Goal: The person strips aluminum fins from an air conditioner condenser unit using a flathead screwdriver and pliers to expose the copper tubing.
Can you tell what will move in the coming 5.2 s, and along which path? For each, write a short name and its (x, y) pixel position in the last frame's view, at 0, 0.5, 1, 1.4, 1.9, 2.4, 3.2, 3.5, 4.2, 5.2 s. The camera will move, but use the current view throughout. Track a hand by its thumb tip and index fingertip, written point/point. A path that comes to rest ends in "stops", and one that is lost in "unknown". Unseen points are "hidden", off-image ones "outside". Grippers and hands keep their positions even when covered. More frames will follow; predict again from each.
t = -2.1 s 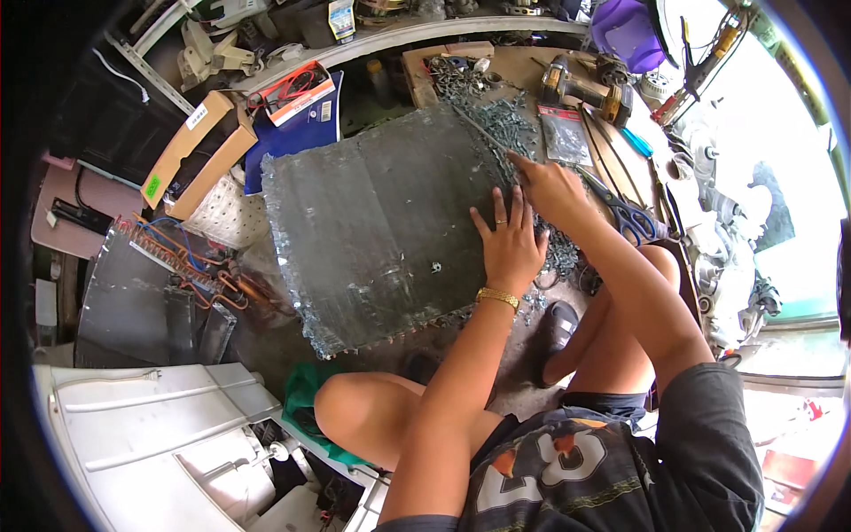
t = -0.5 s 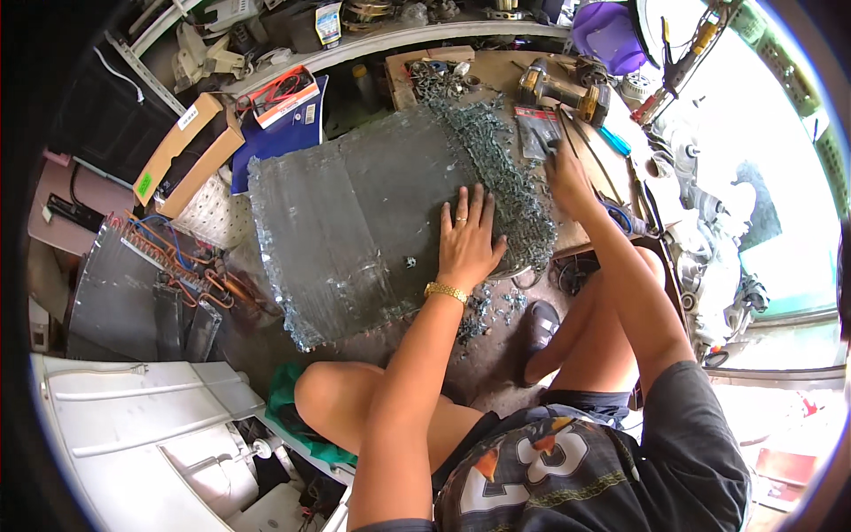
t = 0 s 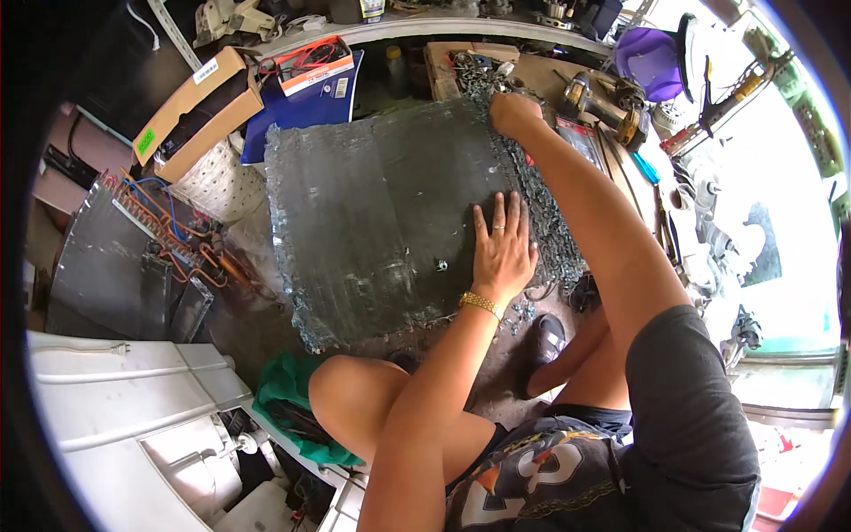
red and silver utility knife: (520, 141) (516, 140) (520, 145) (524, 152) (533, 175) (538, 191) (547, 234) (552, 251) (563, 297) (566, 270)
left hand: (534, 244)/(521, 202) (538, 243)/(523, 201) (530, 236)/(511, 199) (529, 233)/(511, 198) (529, 230)/(512, 195) (524, 228)/(507, 196) (520, 226)/(505, 199) (516, 226)/(503, 194) (513, 221)/(500, 192) (506, 226)/(498, 194)
right hand: (496, 113)/(496, 112) (493, 115)/(495, 113) (494, 116)/(497, 114) (495, 123)/(498, 120) (505, 141)/(508, 138) (512, 153)/(512, 151) (527, 188)/(527, 186) (531, 201)/(531, 201) (542, 248)/(544, 248) (534, 209)/(534, 208)

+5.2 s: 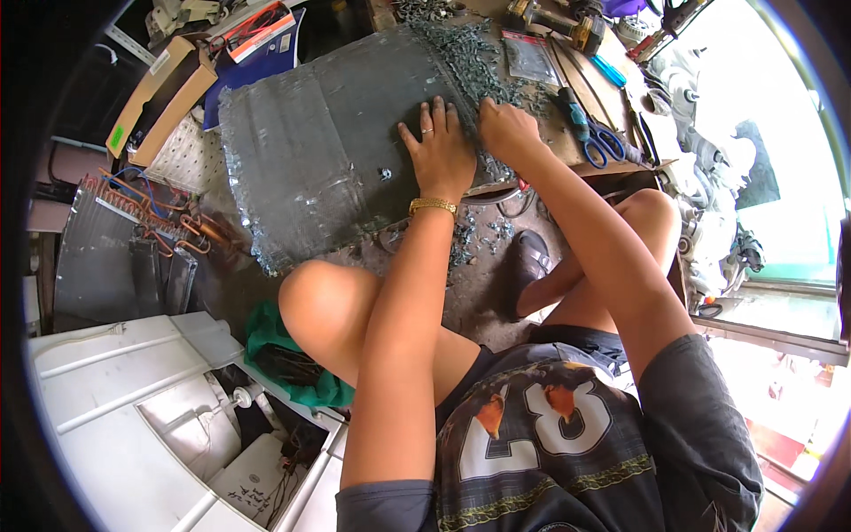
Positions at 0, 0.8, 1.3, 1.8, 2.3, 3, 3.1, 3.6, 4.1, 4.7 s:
long flathead screwdriver with dark handle: (564, 86) (564, 86) (564, 86) (564, 86) (564, 86) (567, 80) (582, 78) (556, 147) (533, 129) (543, 157)
red and silver utility knife: (507, 154) (515, 179) (527, 208) (530, 228) (571, 175) (568, 105) stops
right hand: (486, 116)/(489, 117) (490, 144)/(494, 143) (504, 174)/(508, 172) (515, 197)/(518, 194) (559, 129)/(563, 130) (574, 87)/(582, 95) (586, 74)/(576, 91) (577, 173)/(567, 145) (566, 178)/(547, 149) (561, 198)/(545, 164)

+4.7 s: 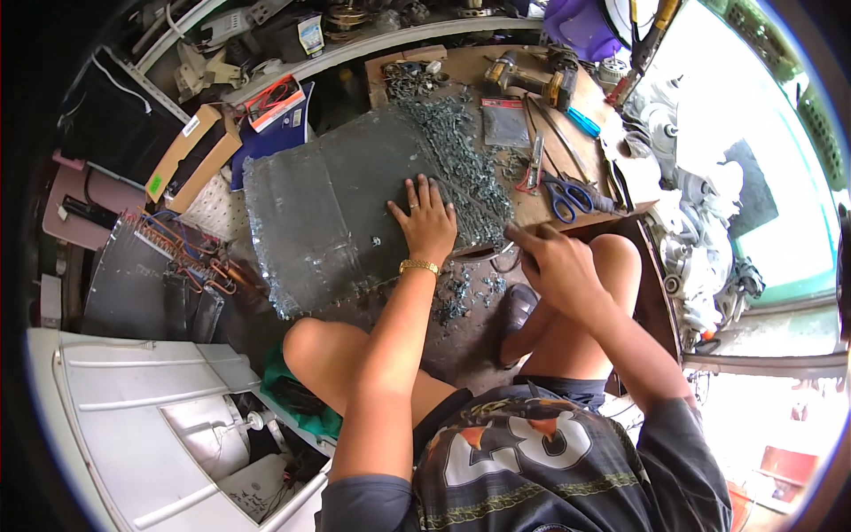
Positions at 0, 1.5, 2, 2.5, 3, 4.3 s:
long flathead screwdriver with dark handle: (497, 223) (499, 223) (484, 205) (496, 223) (493, 223) (504, 252)
left hand: (446, 206)/(429, 181) (444, 212)/(425, 186) (460, 217)/(441, 192) (455, 211)/(435, 185) stops
right hand: (524, 256)/(508, 227) (528, 275)/(514, 240) (529, 259)/(509, 231) (537, 280)/(520, 249) (527, 276)/(511, 249) (540, 315)/(531, 287)

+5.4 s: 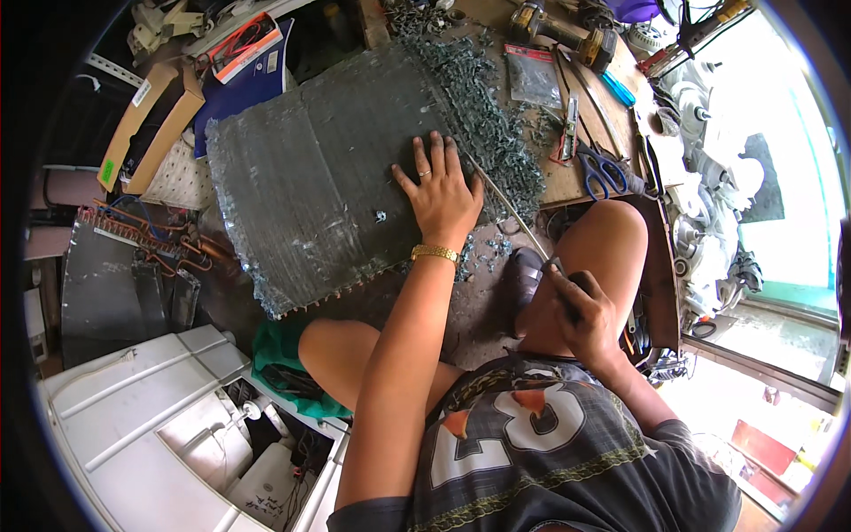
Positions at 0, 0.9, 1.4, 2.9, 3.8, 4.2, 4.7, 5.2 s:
long flathead screwdriver with dark handle: (532, 237) (528, 222) (532, 226) (587, 95) stops
red and silver utility knife: (569, 132) (569, 132) (569, 132) (569, 132) (556, 126) (509, 177) (509, 185) (518, 206)
right hand: (557, 304)/(551, 271) (561, 291)/(554, 250) (563, 296)/(559, 252) (575, 123)/(588, 120) (548, 121)/(551, 110) (482, 135)/(492, 139) (480, 144)/(487, 140) (491, 161)/(496, 158)

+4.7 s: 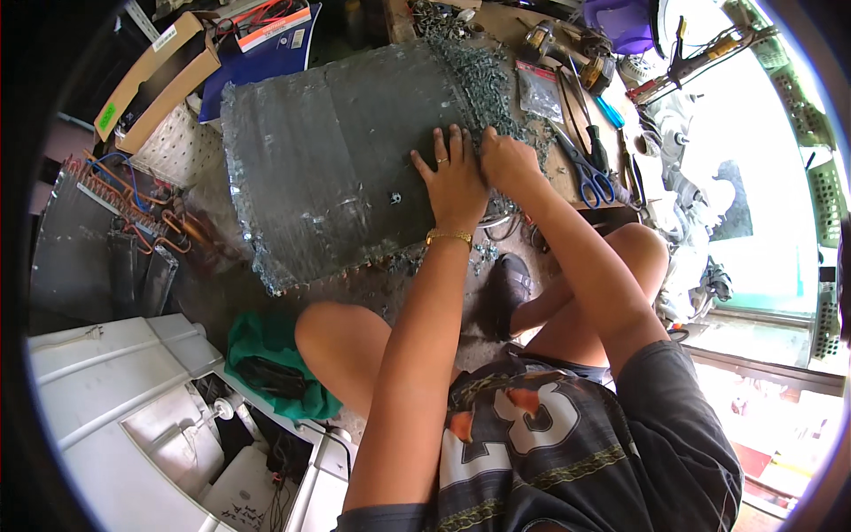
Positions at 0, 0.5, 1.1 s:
red and silver utility knife: (512, 186) (518, 207) (523, 222)
right hand: (487, 147)/(492, 145) (495, 164)/(498, 162) (501, 183)/(503, 182)

